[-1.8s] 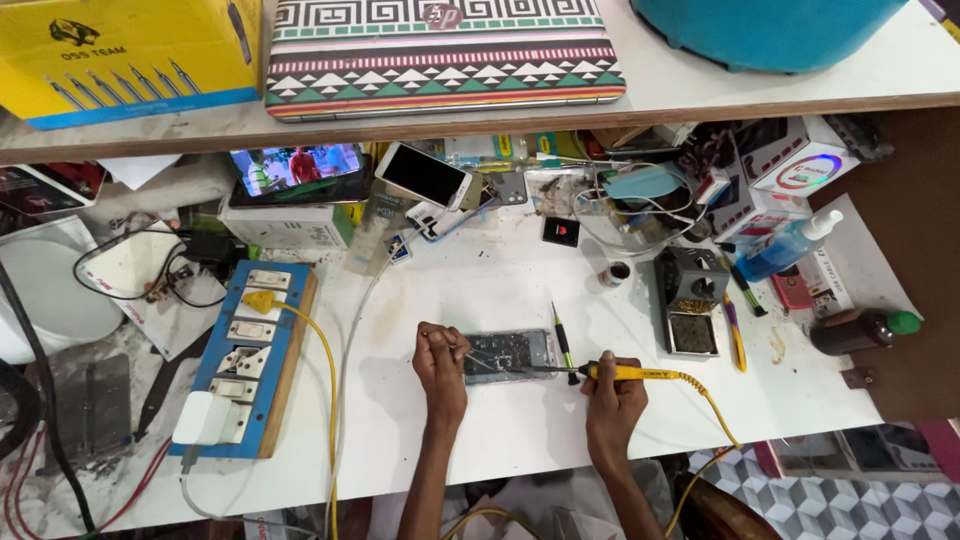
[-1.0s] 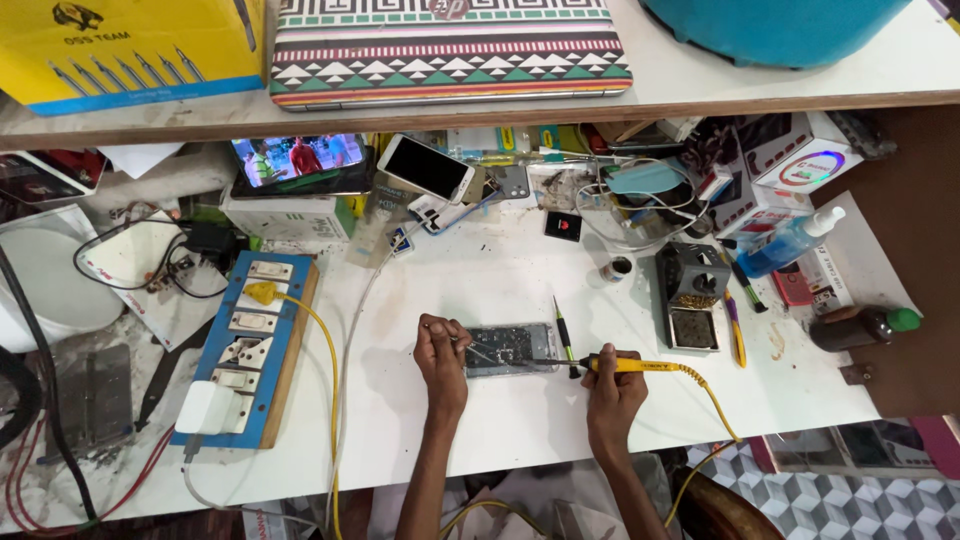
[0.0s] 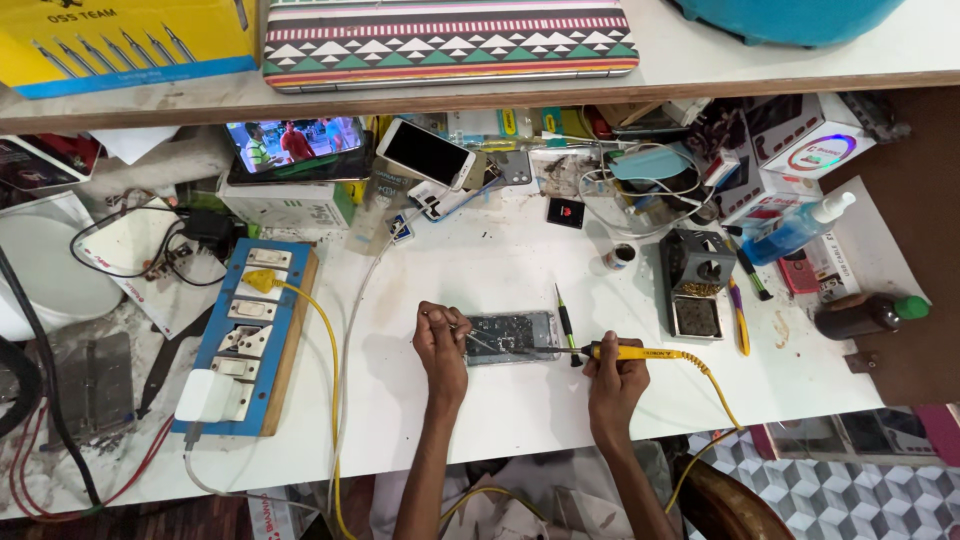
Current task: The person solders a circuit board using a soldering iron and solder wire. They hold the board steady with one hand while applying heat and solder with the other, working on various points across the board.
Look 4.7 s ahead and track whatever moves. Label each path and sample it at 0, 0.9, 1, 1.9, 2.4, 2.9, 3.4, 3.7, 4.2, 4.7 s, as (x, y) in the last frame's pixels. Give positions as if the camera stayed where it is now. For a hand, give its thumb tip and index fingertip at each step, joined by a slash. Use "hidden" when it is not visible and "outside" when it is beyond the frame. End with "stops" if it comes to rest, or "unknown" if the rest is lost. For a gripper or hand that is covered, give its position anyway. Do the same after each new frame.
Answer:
left hand: (434, 305)/(450, 324) (434, 308)/(450, 325) (434, 308)/(450, 325) (436, 309)/(450, 327) (434, 311)/(452, 327) (429, 305)/(446, 322) (429, 302)/(445, 320) (428, 310)/(446, 328) (434, 314)/(453, 325) (449, 320)/(455, 328)

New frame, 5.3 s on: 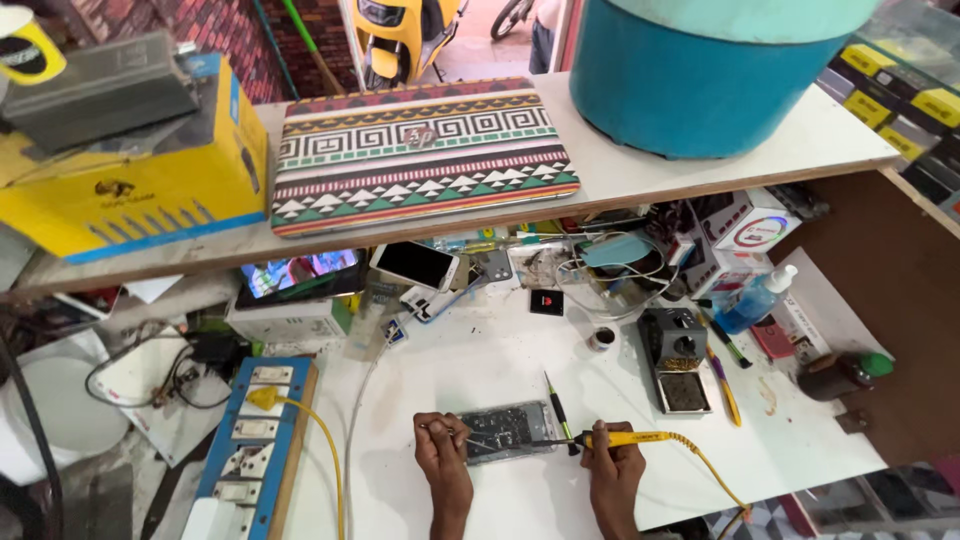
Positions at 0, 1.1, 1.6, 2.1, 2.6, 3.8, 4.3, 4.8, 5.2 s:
yellow soldering iron: (594, 440) (602, 440) (597, 440) (598, 438) (598, 438) (599, 442) (612, 447) (607, 464) (585, 510)
right hand: (601, 423)/(592, 437) (612, 425)/(601, 439) (606, 424)/(595, 437) (605, 422)/(596, 437) (605, 422)/(597, 435) (606, 427)/(600, 439) (620, 429)/(611, 443) (606, 450)/(607, 459) (578, 505)/(581, 503)

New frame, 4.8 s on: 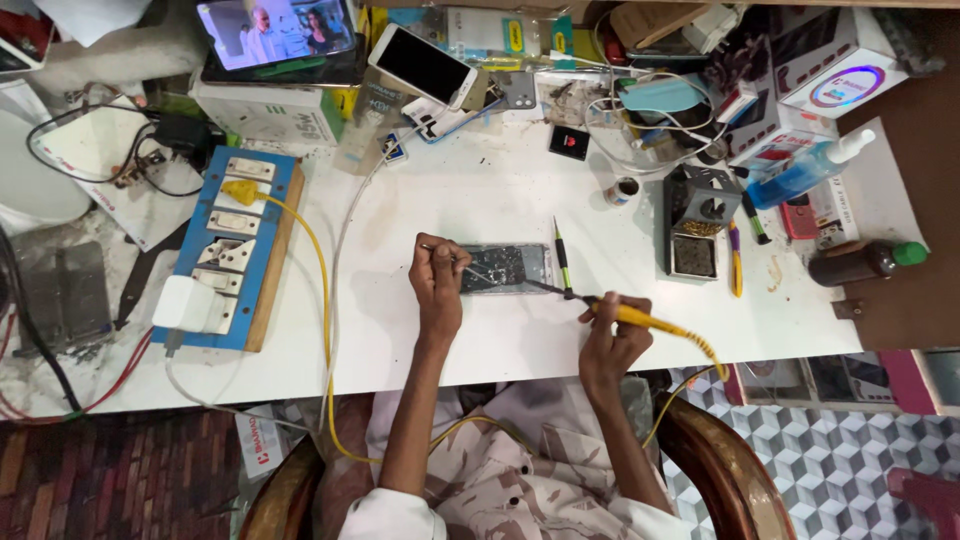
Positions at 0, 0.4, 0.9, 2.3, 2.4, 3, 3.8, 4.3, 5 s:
yellow soldering iron: (606, 307) (579, 343) (669, 320) (772, 280) (774, 277) (771, 232) (694, 164) (692, 139) (766, 214)
right hand: (609, 294)/(606, 304) (573, 338)/(577, 336) (691, 313)/(673, 312) (780, 265)/(779, 269) (780, 261)/(779, 267) (782, 216)/(768, 239) (690, 153)/(698, 155) (678, 129)/(688, 144) (788, 195)/(776, 209)

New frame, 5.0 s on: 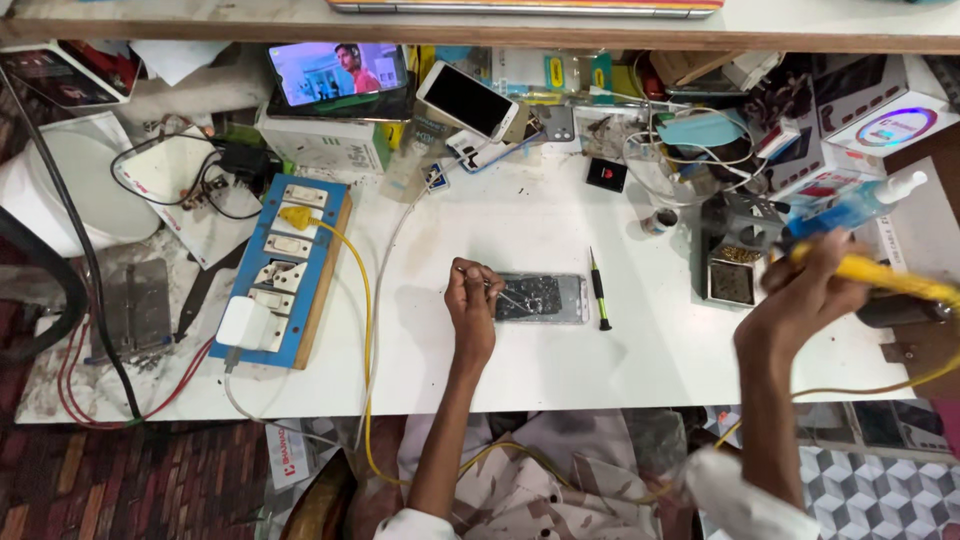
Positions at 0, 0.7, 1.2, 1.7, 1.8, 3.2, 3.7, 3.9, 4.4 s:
yellow soldering iron: (813, 256) (678, 304) (641, 314) (640, 315) (640, 315) (644, 320) stops
metal tweezers: (498, 293) (496, 293) (500, 292) (498, 291) (498, 291) (443, 286) (478, 291) (481, 294) (516, 281)
left hand: (471, 264)/(483, 280) (471, 266)/(485, 279) (471, 262)/(485, 279) (469, 265)/(485, 279) (466, 266)/(483, 281) (405, 284)/(406, 285) (446, 275)/(460, 280) (443, 274)/(457, 280) (482, 249)/(499, 262)
right hand: (837, 239)/(823, 252) (686, 289)/(672, 312) (651, 300)/(642, 314) (652, 299)/(642, 315) (651, 300)/(643, 315) (655, 304)/(645, 318) (658, 307)/(649, 321) stops

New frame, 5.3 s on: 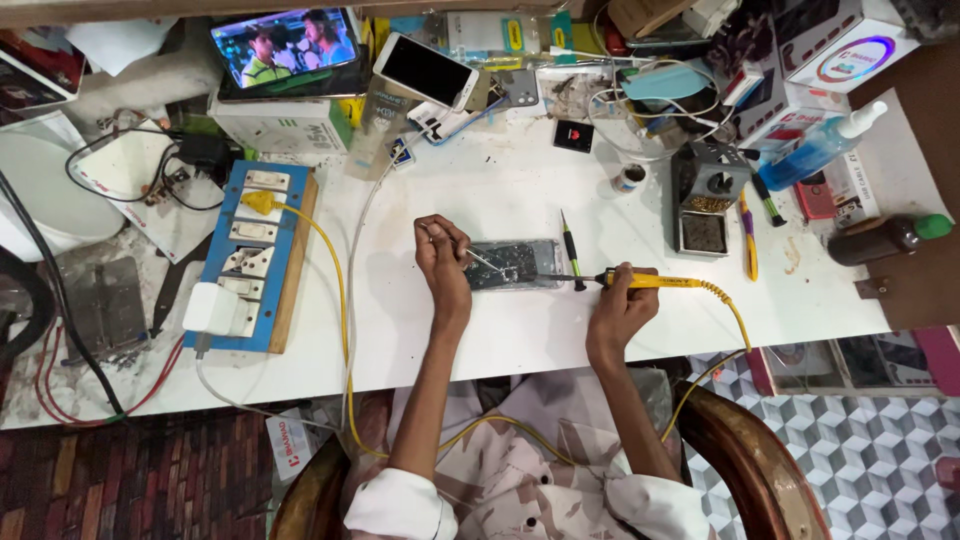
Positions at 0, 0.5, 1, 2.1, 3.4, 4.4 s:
metal tweezers: (466, 251) (465, 259) (480, 249) (451, 256) stops
left hand: (432, 221)/(451, 231) (432, 228)/(451, 239) (446, 219)/(461, 232) (439, 238)/(429, 220) (423, 247)/(425, 237) (414, 236)/(422, 228)

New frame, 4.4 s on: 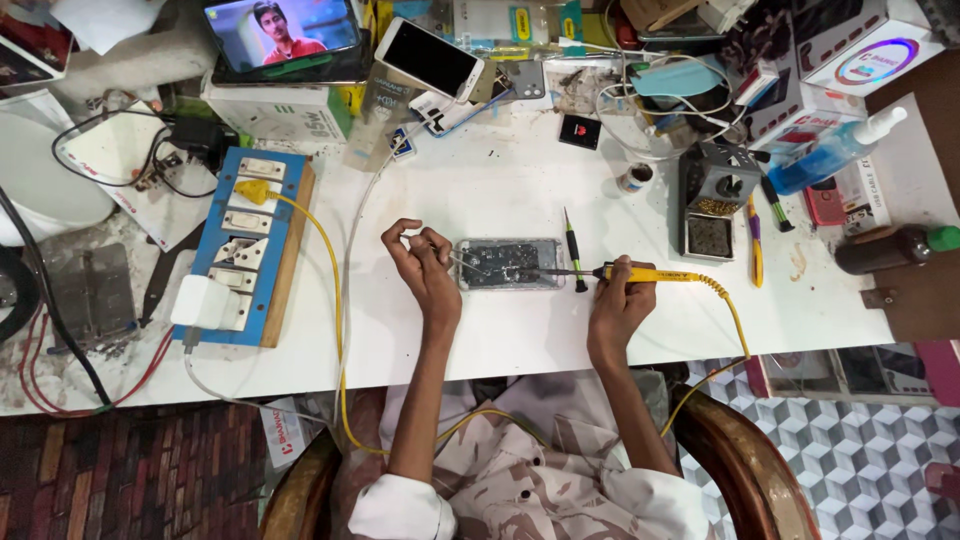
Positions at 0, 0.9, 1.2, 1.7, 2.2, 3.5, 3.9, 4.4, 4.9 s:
left hand: (413, 234)/(421, 225) (422, 238)/(429, 231) (425, 239)/(432, 229) (423, 242)/(430, 230) (426, 241)/(435, 237) (425, 243)/(434, 241) (430, 243)/(438, 242) stops

